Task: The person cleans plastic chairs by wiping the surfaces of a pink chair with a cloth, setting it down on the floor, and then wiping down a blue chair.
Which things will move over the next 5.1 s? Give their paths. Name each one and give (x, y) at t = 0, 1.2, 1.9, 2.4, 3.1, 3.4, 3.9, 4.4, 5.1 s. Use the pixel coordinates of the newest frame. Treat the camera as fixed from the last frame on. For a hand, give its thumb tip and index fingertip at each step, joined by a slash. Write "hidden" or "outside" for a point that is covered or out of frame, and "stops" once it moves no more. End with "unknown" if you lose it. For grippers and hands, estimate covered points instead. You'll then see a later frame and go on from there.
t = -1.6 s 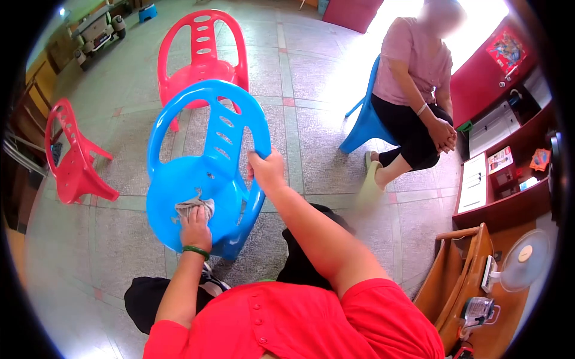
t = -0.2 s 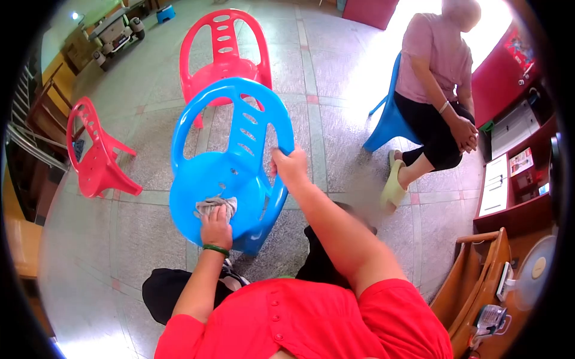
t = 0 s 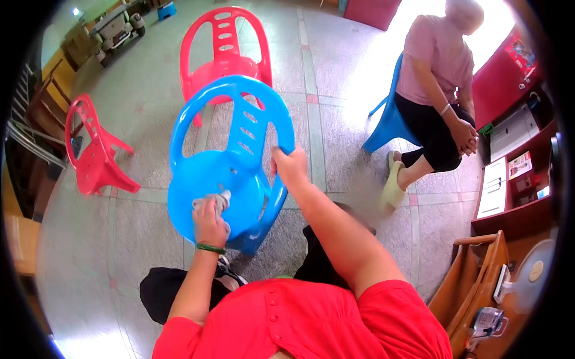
crumpled gray cloth: (214, 205) (219, 198) (278, 102) (196, 107) (205, 209) stops
left hand: (218, 217)/(216, 199) (228, 214)/(226, 200) (296, 126)/(300, 105) (196, 102)/(188, 100) (209, 221)/(204, 207) (224, 228)/(209, 204) (216, 227)/(201, 202) (220, 226)/(212, 196) (221, 227)/(203, 201)
right hand: (272, 151)/(275, 151) (271, 150)/(274, 153) (281, 140)/(283, 143) (275, 146)/(280, 148) (271, 145)/(277, 150) (288, 137)/(292, 142) (321, 153)/(314, 160) (308, 166)/(307, 166) (293, 178)/(292, 169)

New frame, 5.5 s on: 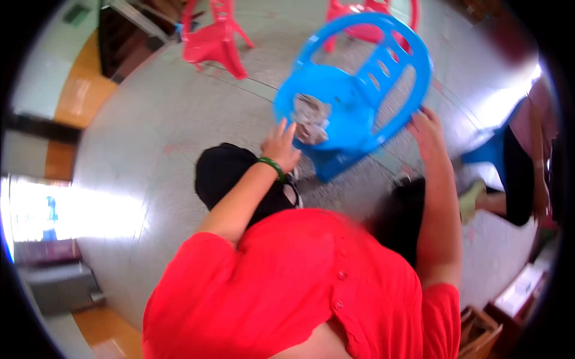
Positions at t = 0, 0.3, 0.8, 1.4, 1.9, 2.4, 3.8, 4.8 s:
left hand: (300, 154)/(293, 124) (328, 172)/(344, 147) (321, 173)/(335, 149) (327, 170)/(340, 150) (344, 143)/(354, 116) (336, 144)/(353, 122) (382, 101)/(387, 77) (325, 126)/(327, 130)
right hand: (414, 113)/(415, 105) (429, 127)/(430, 123) (440, 138)/(444, 132) (426, 138)/(432, 131) (399, 169)/(399, 159) (404, 166)/(406, 156) (406, 111)/(413, 85) (440, 168)/(433, 151)

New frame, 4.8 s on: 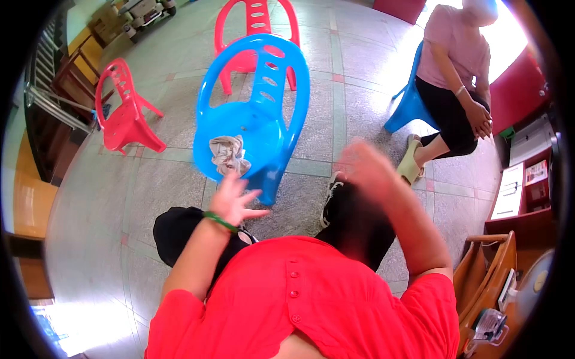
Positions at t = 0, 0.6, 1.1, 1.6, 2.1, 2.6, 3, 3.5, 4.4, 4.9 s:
left hand: (234, 171)/(241, 172) (243, 197)/(245, 196) (260, 230)/(257, 226) (264, 235)/(262, 231) (264, 236)/(262, 233) (264, 236)/(263, 231) (264, 227)/(265, 217) (181, 156)/(162, 146) (164, 165)/(163, 159) (157, 162)/(156, 154)
right hand: (352, 155)/(342, 143) (326, 111)/(315, 113) (330, 124)/(322, 127) (332, 118)/(320, 127) (321, 131)/(311, 130) (321, 129)/(312, 130) (320, 125)/(313, 123) (367, 96)/(357, 93) (354, 100)/(343, 99) (357, 96)/(342, 96)

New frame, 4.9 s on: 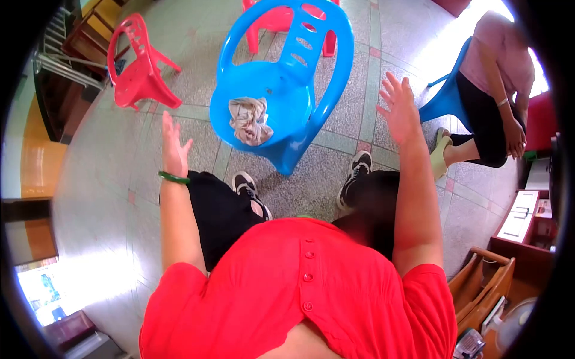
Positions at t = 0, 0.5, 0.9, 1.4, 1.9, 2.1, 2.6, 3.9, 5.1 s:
left hand: (166, 125)/(166, 114) (186, 122)/(180, 110) (194, 72)/(183, 50) (302, 161)/(305, 133) (286, 166)/(290, 143) (297, 144)/(294, 130) (323, 126)/(338, 122) unknown

